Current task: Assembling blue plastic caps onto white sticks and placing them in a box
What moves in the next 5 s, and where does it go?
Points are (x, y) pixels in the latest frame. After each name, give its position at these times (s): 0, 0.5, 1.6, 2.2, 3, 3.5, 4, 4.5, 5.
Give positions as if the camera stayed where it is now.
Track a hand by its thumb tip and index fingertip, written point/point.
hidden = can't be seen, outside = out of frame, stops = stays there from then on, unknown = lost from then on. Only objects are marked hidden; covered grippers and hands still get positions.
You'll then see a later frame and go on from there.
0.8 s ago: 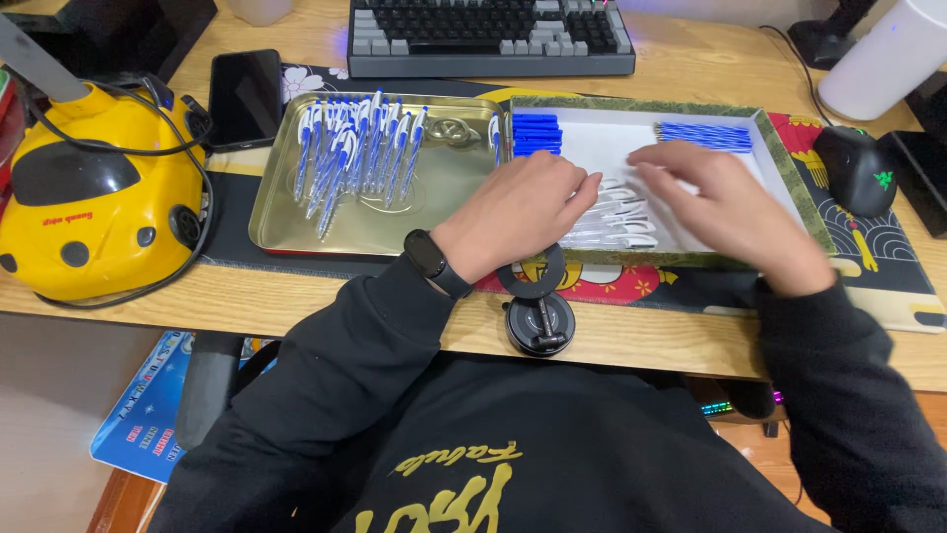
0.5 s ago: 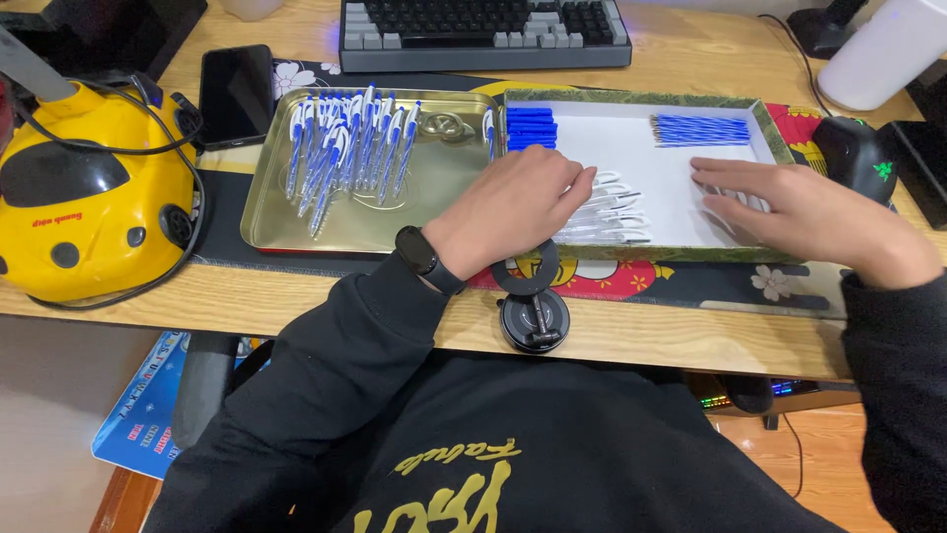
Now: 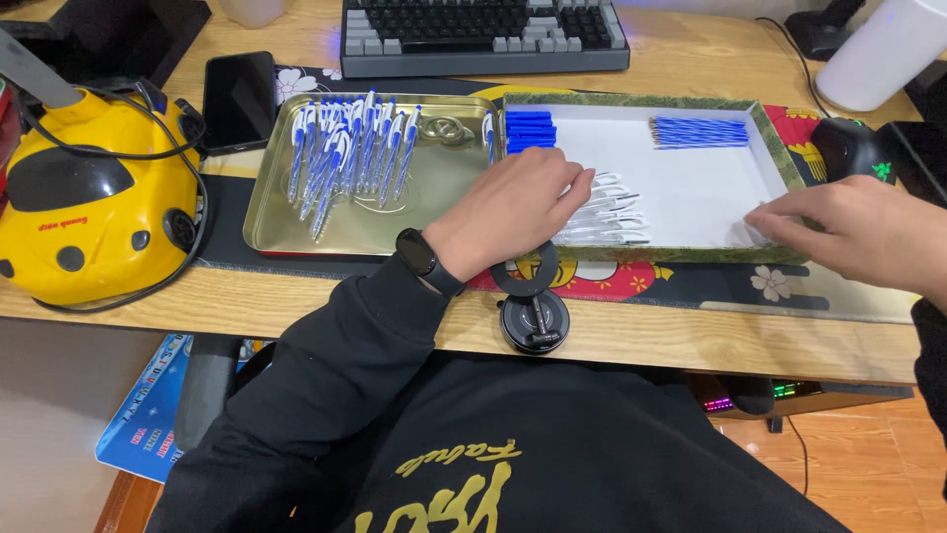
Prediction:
clear pen with white clip: (490, 136) (490, 136) (489, 123) (487, 119) (483, 114) (543, 116) (549, 105) (556, 120) (567, 113)
blue plastic pen cap: hidden hidden hidden hidden hidden (576, 102) (593, 91) (601, 104) (596, 98)
bunch of small metal springs: (758, 234) (776, 225) stops
left hand: (591, 175)/(541, 207) (597, 175)/(549, 204) (488, 153)/(490, 142) (474, 159)/(474, 150) (461, 141)/(475, 123) (549, 129)/(542, 152) (558, 115)/(554, 110) (566, 136)/(566, 115) (553, 139)/(573, 103)
right hand: (759, 222)/(765, 240) (753, 212)/(760, 208) (601, 162)/(607, 171) (594, 173)/(600, 179) (596, 173)/(598, 183) (592, 171)/(594, 175) (583, 165)/(579, 166) (578, 162)/(568, 170) (557, 171)/(563, 176)

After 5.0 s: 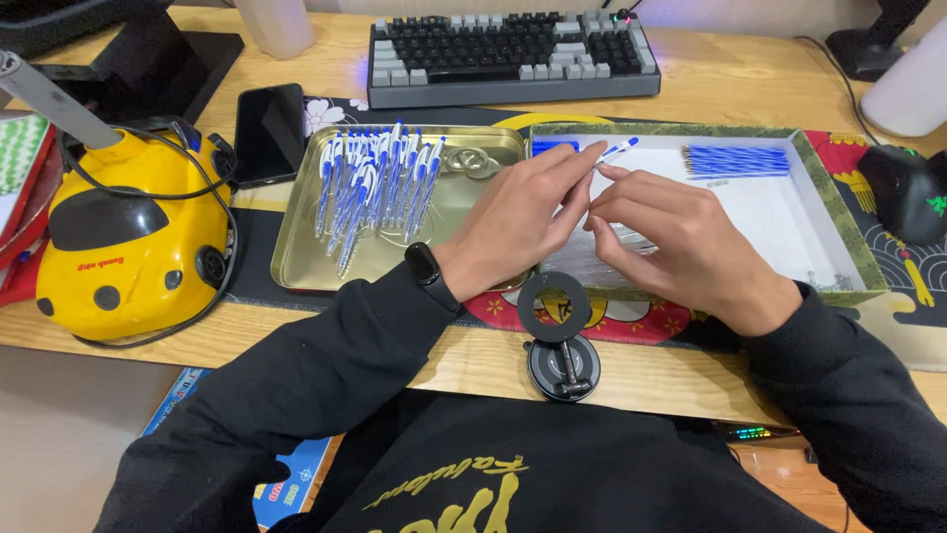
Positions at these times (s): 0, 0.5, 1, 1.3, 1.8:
clear pen with white clip: (601, 160) (610, 160) (610, 184) hidden hidden
blue plastic pen cap: (632, 142) (634, 143) (649, 159) (658, 169) (683, 113)
left hand: (586, 183)/(607, 146) (580, 194)/(606, 147) (605, 192)/(627, 164) (595, 197)/(651, 158) (578, 172)/(624, 138)
right hand: (591, 221)/(597, 226) (643, 177)/(646, 228) (648, 150)/(674, 220) (666, 135)/(678, 212) (709, 113)/(700, 124)

